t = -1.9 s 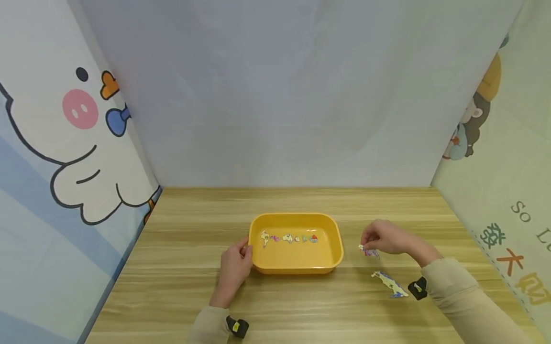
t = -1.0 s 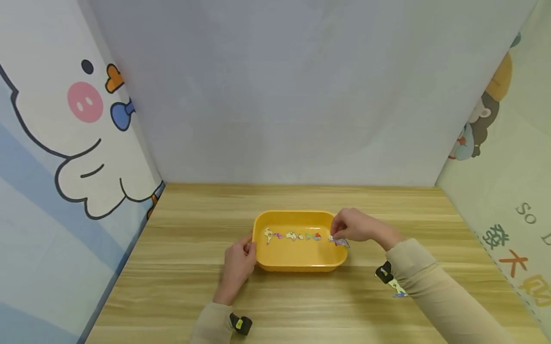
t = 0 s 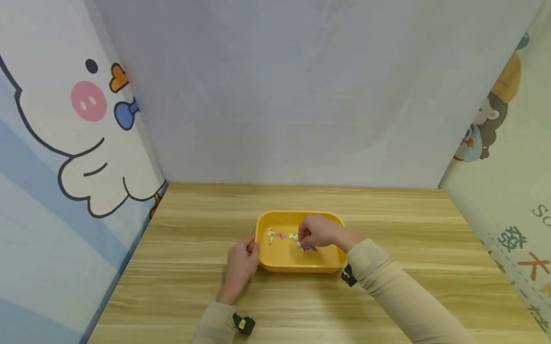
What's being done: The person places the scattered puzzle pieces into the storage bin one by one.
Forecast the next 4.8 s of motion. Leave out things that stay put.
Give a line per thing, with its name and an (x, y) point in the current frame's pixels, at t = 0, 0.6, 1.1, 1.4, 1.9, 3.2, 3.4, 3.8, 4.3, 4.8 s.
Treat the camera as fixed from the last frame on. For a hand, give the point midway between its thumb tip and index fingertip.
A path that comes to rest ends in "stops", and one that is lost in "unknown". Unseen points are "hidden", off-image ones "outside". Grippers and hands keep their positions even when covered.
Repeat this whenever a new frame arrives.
small purple puzzle piece: (307, 247) (300, 249) (294, 252) (288, 252) (284, 255) stops
right hand: (297, 238) (289, 241) (284, 244) (281, 247) (278, 249) (275, 251) (274, 251) (274, 249) (275, 243) (282, 245)

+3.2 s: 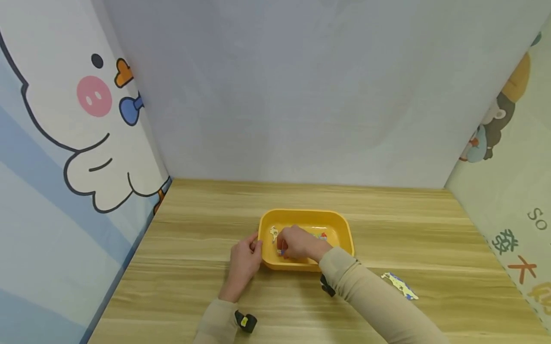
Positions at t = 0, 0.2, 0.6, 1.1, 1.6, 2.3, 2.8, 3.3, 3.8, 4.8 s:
right hand: (278, 249) (277, 249) (277, 247) (278, 240) (285, 243) (324, 236) (352, 243) (372, 260) (382, 271) (386, 275)

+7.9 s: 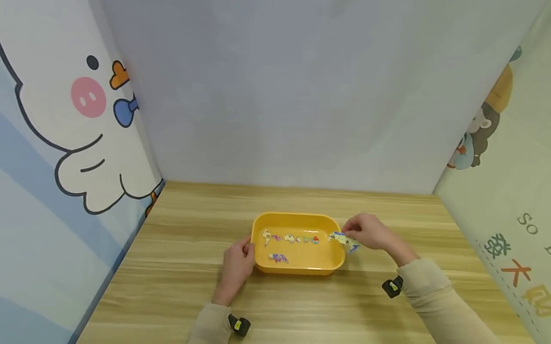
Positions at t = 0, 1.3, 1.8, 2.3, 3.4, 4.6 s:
yellow and blue puzzle piece: (343, 240) (313, 248) (310, 251) stops
right hand: (336, 230) (306, 237) (307, 242) (304, 248) stops

